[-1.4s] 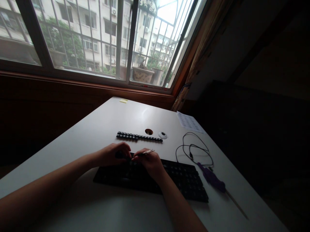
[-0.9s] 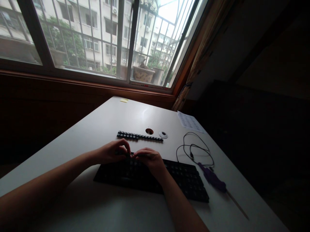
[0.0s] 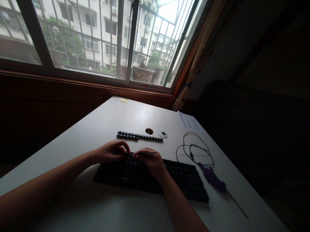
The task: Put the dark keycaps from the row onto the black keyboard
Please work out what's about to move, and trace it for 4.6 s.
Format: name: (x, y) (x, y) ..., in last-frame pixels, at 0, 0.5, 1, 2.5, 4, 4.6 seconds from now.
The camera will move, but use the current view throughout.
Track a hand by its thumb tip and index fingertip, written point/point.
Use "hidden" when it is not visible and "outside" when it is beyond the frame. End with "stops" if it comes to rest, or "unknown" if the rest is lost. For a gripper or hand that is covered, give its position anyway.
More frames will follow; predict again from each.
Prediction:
small metal prying tool: (147, 153) (148, 152) (149, 151) (150, 148) (138, 154) (136, 157)
right hand: (136, 157)/(136, 155) (138, 156)/(137, 154) (138, 156)/(137, 153) (141, 152)/(140, 150) (137, 157)/(134, 153) (134, 160)/(132, 156)

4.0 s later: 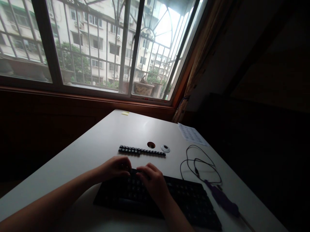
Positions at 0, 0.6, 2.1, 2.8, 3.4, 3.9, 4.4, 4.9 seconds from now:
small metal prying tool: (140, 171) (138, 174) (150, 169) (155, 168) (151, 160) stops
dark keycap: hidden (132, 173) (143, 166) (149, 165) (145, 159) (143, 157) stops
left hand: (130, 176)/(129, 170) (130, 178)/(130, 172) (129, 171)/(128, 172) (124, 167)/(126, 168) stops
right hand: (139, 174)/(137, 170) (136, 178)/(134, 173) (147, 170)/(145, 167) (153, 168)/(151, 166) (148, 160)/(146, 159) (146, 159)/(144, 158) stops

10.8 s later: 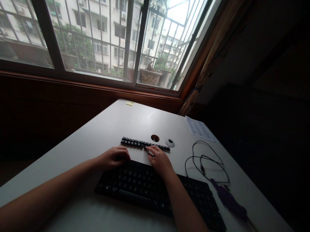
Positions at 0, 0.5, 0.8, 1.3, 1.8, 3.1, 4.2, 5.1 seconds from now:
small metal prying tool: (151, 153) (151, 153) (150, 154) (149, 155) (153, 153) (227, 190) (222, 190) (222, 191)
left hand: (126, 161)/(130, 162) (126, 161)/(130, 162) (126, 161)/(130, 162) (126, 162)/(130, 162) (126, 153)/(129, 158) (125, 149)/(127, 154) (126, 152)/(127, 156) (127, 154)/(127, 157)
right hand: (151, 156)/(145, 148) (150, 156)/(145, 150) (150, 157)/(145, 149) (150, 158)/(144, 149) (152, 154)/(148, 152) (219, 186)/(213, 184) (214, 185)/(210, 190) (214, 185)/(211, 190)

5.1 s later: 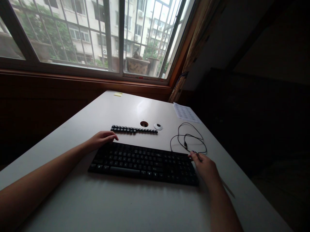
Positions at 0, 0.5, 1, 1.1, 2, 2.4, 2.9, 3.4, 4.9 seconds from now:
small metal prying tool: (198, 157) (198, 156) (196, 157) (195, 156) (196, 156) (195, 155) (192, 156) stops
left hand: (116, 137)/(117, 141) (117, 139)/(118, 140) (116, 143)/(119, 143) (116, 143)/(119, 142) (117, 145)/(118, 145) (118, 145)/(118, 145) (118, 145)/(118, 144) (118, 145)/(119, 144) (128, 136)/(132, 130)
right hand: (192, 154)/(190, 158) (192, 153)/(190, 159) (189, 155)/(189, 155) (189, 155)/(189, 155) (187, 155)/(190, 157) stops

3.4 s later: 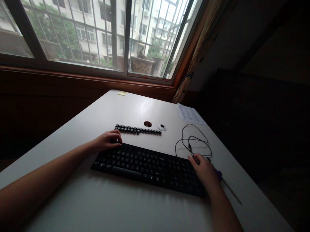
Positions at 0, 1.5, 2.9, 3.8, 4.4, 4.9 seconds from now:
dark keycap: hidden (134, 131) (132, 136) (131, 138) stops
left hand: (121, 145)/(122, 144) (131, 136)/(135, 130) (131, 137)/(136, 136) (129, 137)/(133, 136) (130, 140)/(131, 138) (129, 140)/(133, 135)

